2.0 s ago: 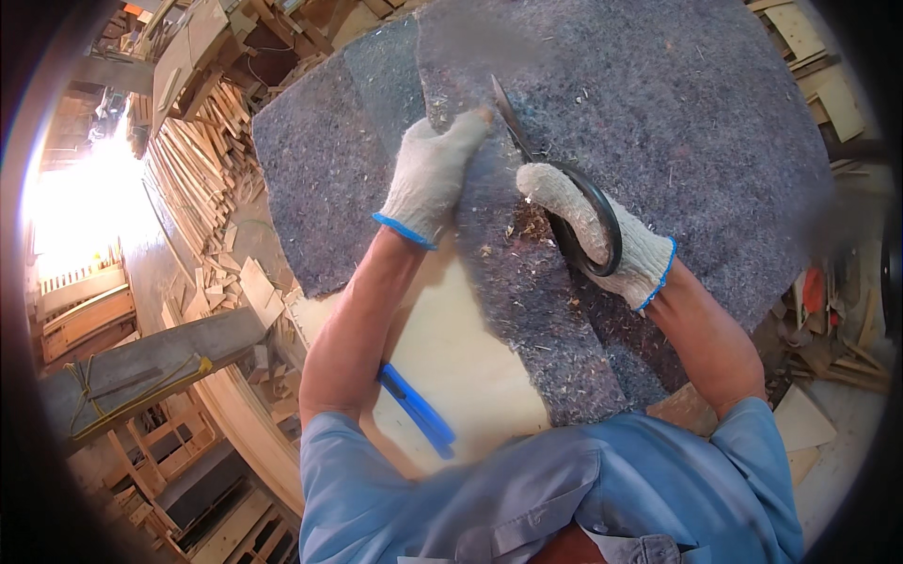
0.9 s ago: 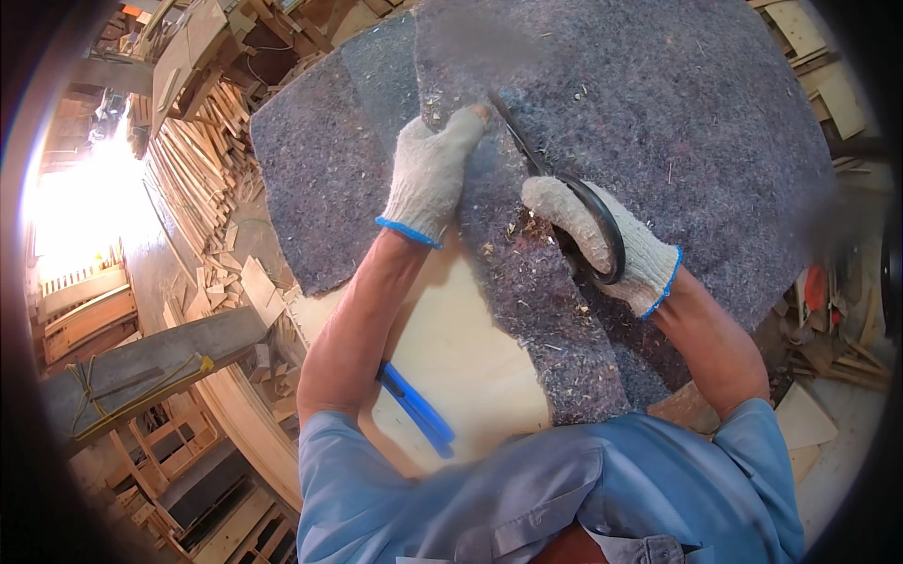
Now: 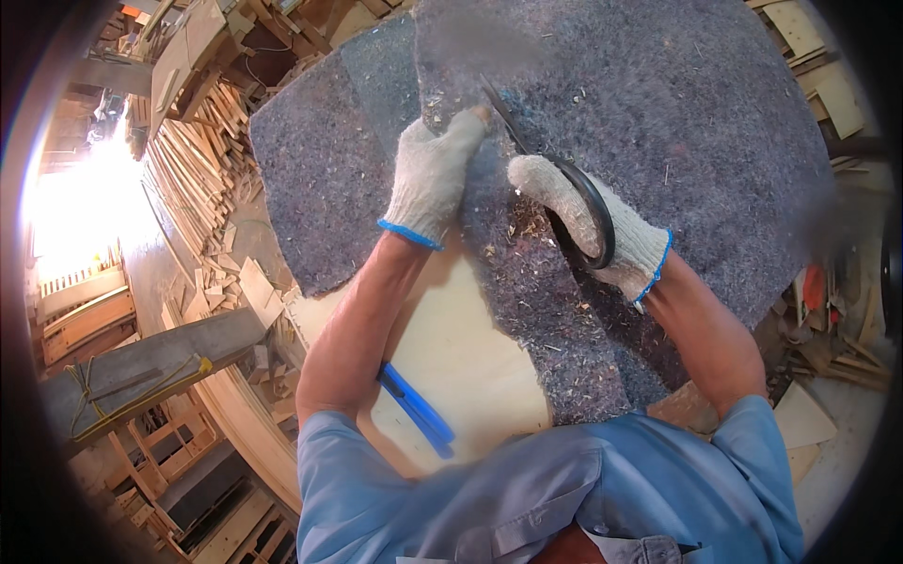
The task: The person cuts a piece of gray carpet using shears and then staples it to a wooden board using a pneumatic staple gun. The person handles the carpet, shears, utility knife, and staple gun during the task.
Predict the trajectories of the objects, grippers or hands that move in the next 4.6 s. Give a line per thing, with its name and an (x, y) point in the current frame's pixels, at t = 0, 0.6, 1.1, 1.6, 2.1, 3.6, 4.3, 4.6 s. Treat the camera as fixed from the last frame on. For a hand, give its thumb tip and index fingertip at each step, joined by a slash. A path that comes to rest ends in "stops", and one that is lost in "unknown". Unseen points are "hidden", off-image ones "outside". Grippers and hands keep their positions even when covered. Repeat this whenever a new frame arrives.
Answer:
black-handled shears: (545, 168) (543, 162) (538, 155) (539, 146) (534, 143) (529, 134) stops
left hand: (478, 110)/(486, 122) (483, 107)/(491, 121) (479, 109)/(491, 132) (487, 111)/(499, 120) (444, 86)/(461, 98) (459, 77)/(471, 77) stops
right hand: (522, 168)/(501, 189) (519, 163)/(499, 178) (511, 153)/(496, 171) (517, 156)/(490, 156) (505, 145)/(496, 171) (500, 127)/(475, 145) (497, 132)/(475, 151) (498, 120)/(476, 143)

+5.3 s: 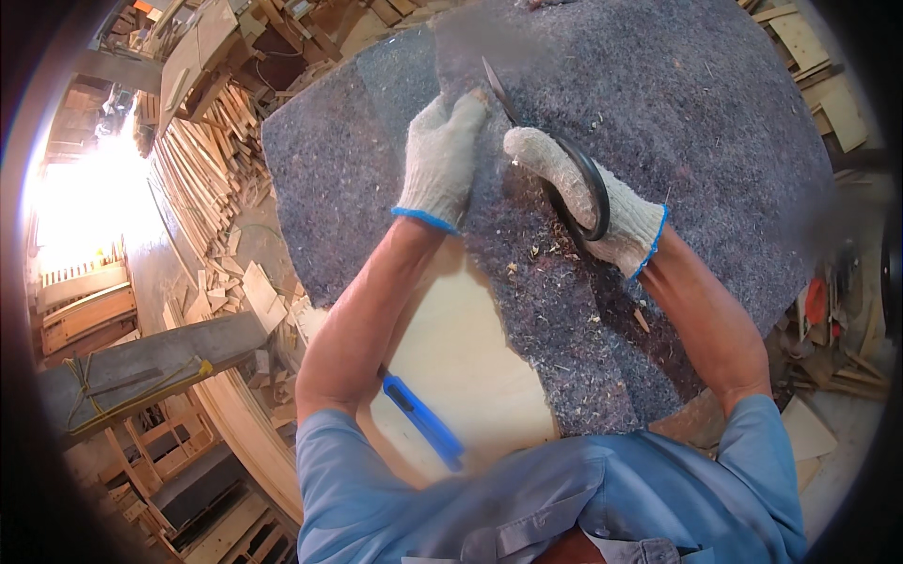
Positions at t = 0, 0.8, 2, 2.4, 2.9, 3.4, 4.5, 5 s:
black-handled shears: (542, 144) (546, 152) (537, 128) (535, 122) (533, 115) (531, 122) (525, 104) (525, 109)
left hand: (477, 96)/(490, 95) (477, 95)/(491, 93) (481, 97)/(496, 100) (481, 96)/(498, 97) (479, 100)/(495, 97) (482, 97)/(496, 103) (460, 67)/(480, 86) (463, 69)/(484, 82)
right hand: (514, 128)/(489, 154) (517, 147)/(493, 166) (504, 121)/(482, 143) (504, 119)/(480, 143) (509, 116)/(479, 129) (505, 117)/(479, 141) (499, 139)/(487, 123) (497, 124)/(491, 132)

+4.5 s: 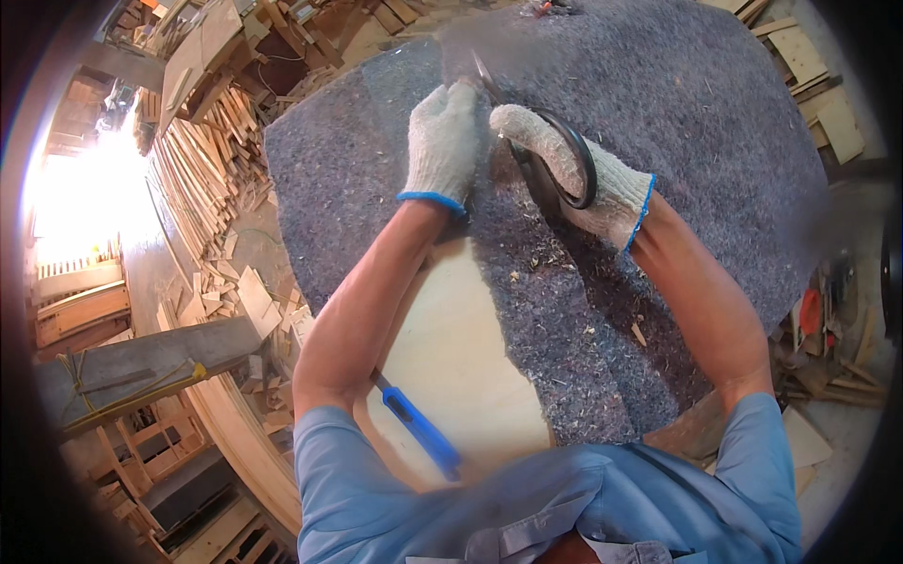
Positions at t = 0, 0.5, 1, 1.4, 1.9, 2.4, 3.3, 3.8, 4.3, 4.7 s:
left hand: (466, 80)/(485, 100) (469, 82)/(488, 96) (470, 83)/(489, 99) (469, 81)/(488, 99) (470, 82)/(490, 98) (468, 84)/(487, 103) (458, 68)/(463, 93) (457, 72)/(468, 96) stops
right hand: (503, 154)/(490, 138) (502, 140)/(494, 147) (500, 136)/(501, 165) (493, 152)/(500, 167) (496, 146)/(501, 156) (493, 135)/(487, 136) (490, 128)/(481, 149) (480, 107)/(489, 141) (485, 112)/(492, 139) (489, 116)/(497, 141)

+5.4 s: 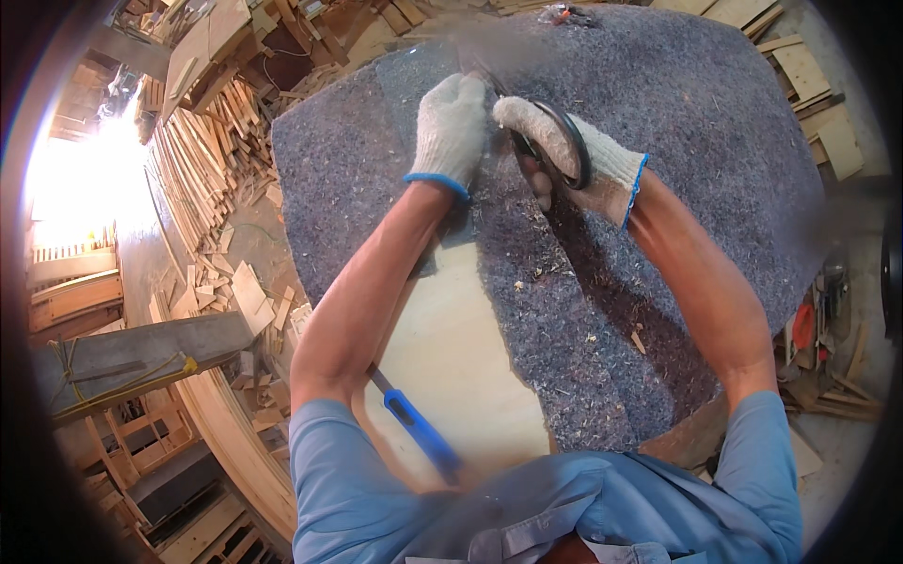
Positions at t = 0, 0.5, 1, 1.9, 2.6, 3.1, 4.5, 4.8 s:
black-handled shears: (529, 114) (530, 111) (525, 107) (523, 92) (518, 93) (522, 86) (655, 220) (726, 297)
left hand: (475, 78)/(488, 102) (476, 81)/(489, 102) (473, 81)/(486, 100) (480, 76)/(493, 93) (474, 78)/(488, 91) (477, 78)/(487, 92) (476, 77)/(487, 89) (419, 48)/(432, 51)
right hand: (497, 111)/(505, 143) (496, 106)/(507, 140) (491, 102)/(502, 130) (495, 92)/(505, 114) (491, 89)/(497, 109) (492, 91)/(502, 109) (654, 222)/(636, 228) (706, 298)/(701, 314)

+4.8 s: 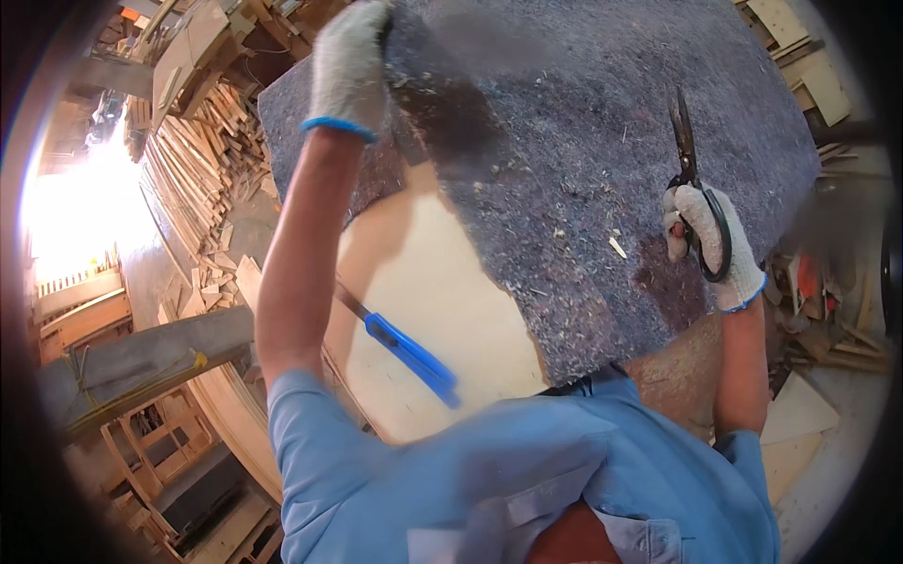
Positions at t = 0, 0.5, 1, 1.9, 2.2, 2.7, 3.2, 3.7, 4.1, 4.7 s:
black-handled shears: (694, 188) (646, 216) (568, 270) (449, 299) stops
large gray carpet sheet: (642, 120) (642, 120) (642, 120) (642, 120) (644, 125) (620, 110) (595, 109) (639, 119) (636, 150) (633, 117)
narrow gray carpet strip: (494, 190) (385, 363) (452, 463) hidden hidden hidden hidden hidden hidden hidden
left hand: (370, 8)/(382, 9) (233, 509)/(231, 488) (455, 504)/(459, 501) (556, 382)/(560, 356) (555, 351)/(563, 329) (545, 353)/(554, 339) (603, 354)/(600, 337) (595, 358)/(598, 349) (578, 358)/(585, 365) (504, 430)/(507, 427)
right hand: (673, 191)/(674, 211) (633, 229)/(631, 239) (566, 291)/(580, 272) (577, 351)/(574, 335) (764, 238)/(753, 236) (798, 152)/(793, 159) (807, 139)/(805, 142) (754, 288)/(746, 290) (630, 338)/(614, 355) (622, 307)/(601, 317)

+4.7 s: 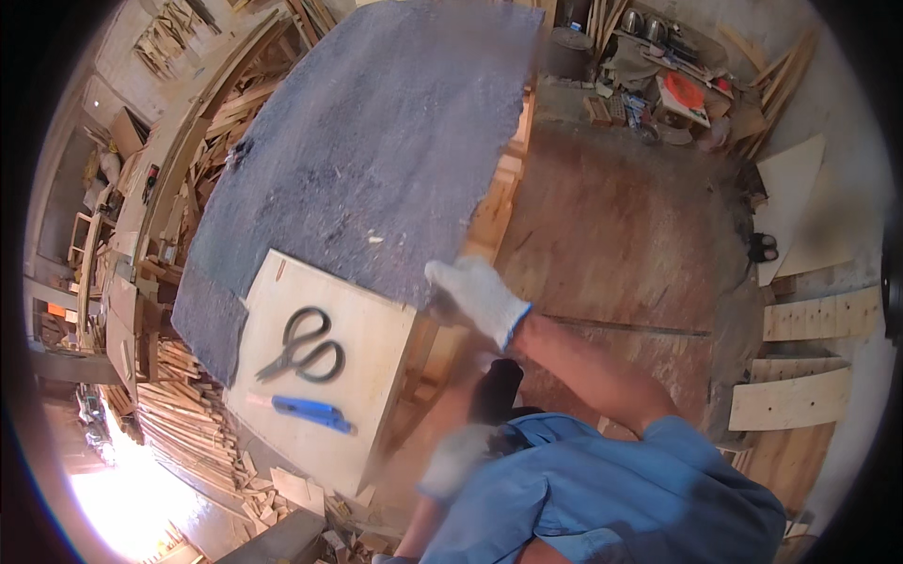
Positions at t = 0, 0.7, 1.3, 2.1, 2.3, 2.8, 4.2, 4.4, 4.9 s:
large gray carpet sheet: (388, 148) (352, 150) (378, 131) (393, 145) (390, 148) (381, 153) (366, 170) (368, 172) (386, 173)
left hand: (483, 440)/(493, 437) (202, 424)/(216, 411) (204, 231)/(205, 231) (232, 180)/(247, 182) (219, 179)/(231, 177) stops
right hand: (427, 266)/(430, 289) (454, 243)/(449, 253) (522, 239)/(516, 233) (507, 250)/(510, 263) (507, 244)/(508, 259) (511, 249)/(515, 262) (541, 258)/(549, 265) (540, 263)/(551, 264) (533, 269)/(546, 267)

